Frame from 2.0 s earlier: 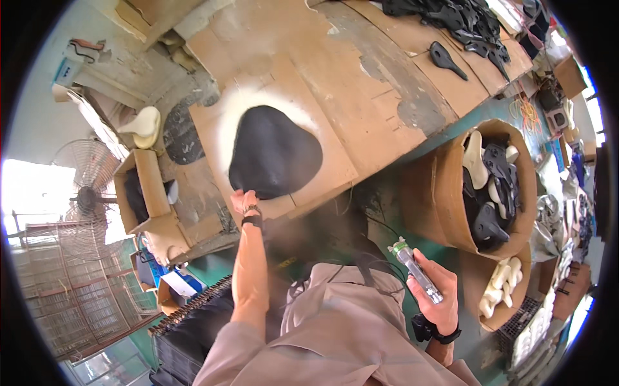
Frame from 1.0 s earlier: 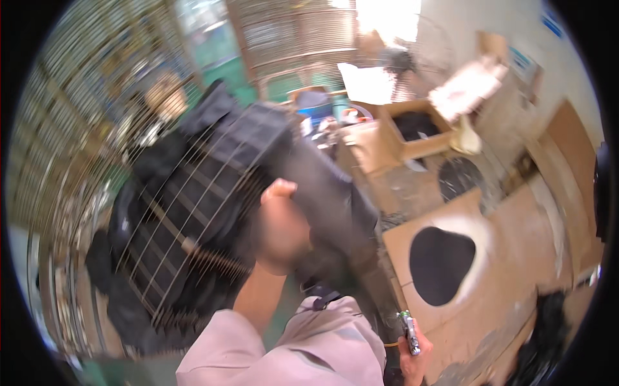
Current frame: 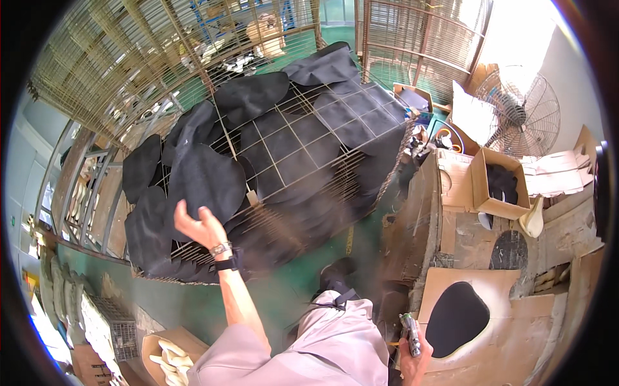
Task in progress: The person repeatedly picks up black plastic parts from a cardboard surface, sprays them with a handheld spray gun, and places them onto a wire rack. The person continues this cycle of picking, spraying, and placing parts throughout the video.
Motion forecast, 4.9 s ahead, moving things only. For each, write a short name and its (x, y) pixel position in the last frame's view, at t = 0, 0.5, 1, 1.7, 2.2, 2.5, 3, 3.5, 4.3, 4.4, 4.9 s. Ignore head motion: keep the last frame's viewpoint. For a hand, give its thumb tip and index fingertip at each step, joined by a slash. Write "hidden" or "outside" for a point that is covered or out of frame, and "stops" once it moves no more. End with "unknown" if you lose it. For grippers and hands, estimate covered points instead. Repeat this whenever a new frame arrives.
metal spray gun: (412, 334) (408, 336) (409, 327) (409, 383) outside outside (423, 377) outside outside outside (398, 385)
black saddle cover: (208, 181) (197, 193) stops
left hand: (201, 211)/(183, 205) (238, 174)/(230, 171) (231, 190)/(222, 180) (375, 240)/(381, 239) (338, 242)/(339, 243) (342, 240)/(345, 240) (347, 246)/(349, 245) (345, 246)/(347, 245) (352, 242)/(355, 245) (359, 245)/(362, 250) (427, 278)/(428, 275)
right hand: (404, 342)/(415, 324) (405, 345)/(411, 327) (403, 338)/(411, 317) (400, 380)/(423, 381) outside outside (412, 375)/(436, 378) outside (382, 383)/outside (383, 383)/outside (391, 384)/outside

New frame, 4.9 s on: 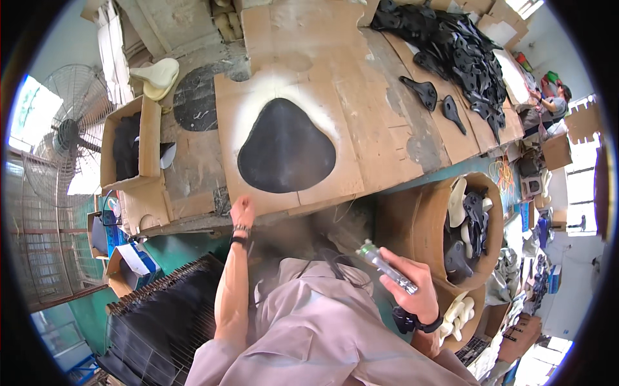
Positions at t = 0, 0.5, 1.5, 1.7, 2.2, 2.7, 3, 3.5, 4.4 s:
metal spray gun: (387, 268) (394, 200) (362, 169) (361, 167) (364, 161) (388, 201) (406, 231) (386, 248) (378, 230)
black saddle cover: (285, 150) (287, 148) (140, 362) outside outside hidden hidden hidden hidden
left hand: (251, 202)/(248, 200) (251, 180)/(245, 176) outside outside (221, 335)/(219, 326) (268, 283)/(266, 284) (259, 290)/(260, 289) (239, 262)/(239, 259) (246, 265)/(246, 262)
right hand: (387, 276)/(387, 247) (390, 209)/(393, 188) (365, 176)/(369, 175) (361, 178)/(353, 170) (370, 171)/(372, 170) (387, 208)/(385, 188) (400, 246)/(404, 212) (381, 263)/(386, 229) (375, 243)/(380, 209)

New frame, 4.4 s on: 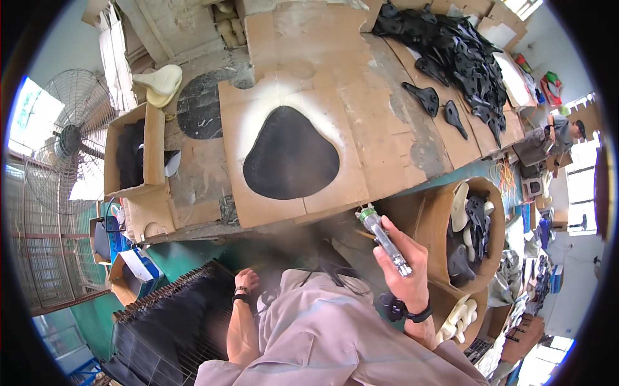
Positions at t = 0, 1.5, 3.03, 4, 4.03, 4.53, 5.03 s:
metal spray gun: (384, 240) (393, 259) (371, 132) (371, 151) (371, 151) (371, 151) hidden
black saddle cover: (289, 157) (289, 157) (264, 128) (92, 321) (94, 326) (143, 360) (143, 360)
left hand: (251, 271)/(250, 269) (247, 214)/(244, 210) (230, 166)/(229, 159) (99, 364)/(91, 358) (105, 373)/(97, 368) outside outside
right hand: (380, 252)/(386, 220) (386, 279)/(392, 249) (364, 154)/(371, 135) (309, 209)/(300, 199) (308, 212)/(300, 201) (286, 236)/(276, 227) (206, 384)/(204, 377)

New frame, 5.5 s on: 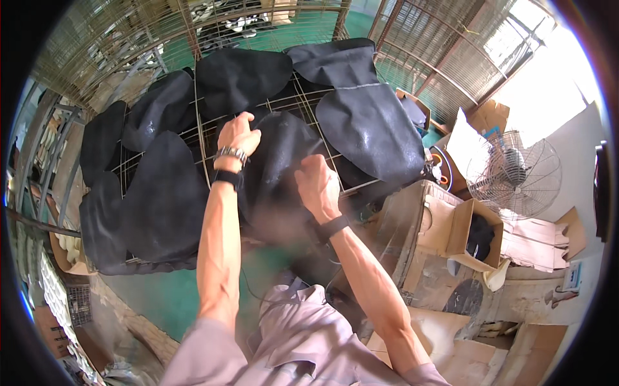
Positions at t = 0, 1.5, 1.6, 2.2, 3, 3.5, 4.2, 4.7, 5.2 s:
black saddle cover: (279, 172) (262, 166) stops
hinged wire rack shelf: hidden hidden hidden hidden hidden (193, 23) (258, 138) (237, 144) (224, 137)
left hand: (253, 132)/(249, 118) (247, 226)/(240, 211) (246, 227)/(238, 212) (243, 226)/(223, 204) (239, 216)/(218, 197) (194, 276)/(181, 252) (206, 229)/(197, 218) (206, 250)/(196, 242) (205, 233)/(200, 225)
right hand: (296, 173)/(306, 163) (334, 170)/(338, 151) (338, 164)/(342, 144) unknown

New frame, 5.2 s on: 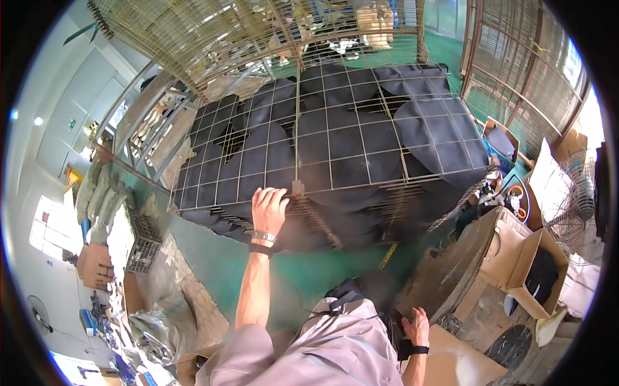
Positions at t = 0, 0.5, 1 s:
hinged wire rack shelf: (319, 133) (341, 131) (351, 131)
left hand: (286, 199)/(284, 191) (271, 202)/(276, 183) (292, 176)/(286, 163)
right hand: (404, 321)/(415, 309) (401, 321)/(411, 313) (441, 270)/(448, 264)

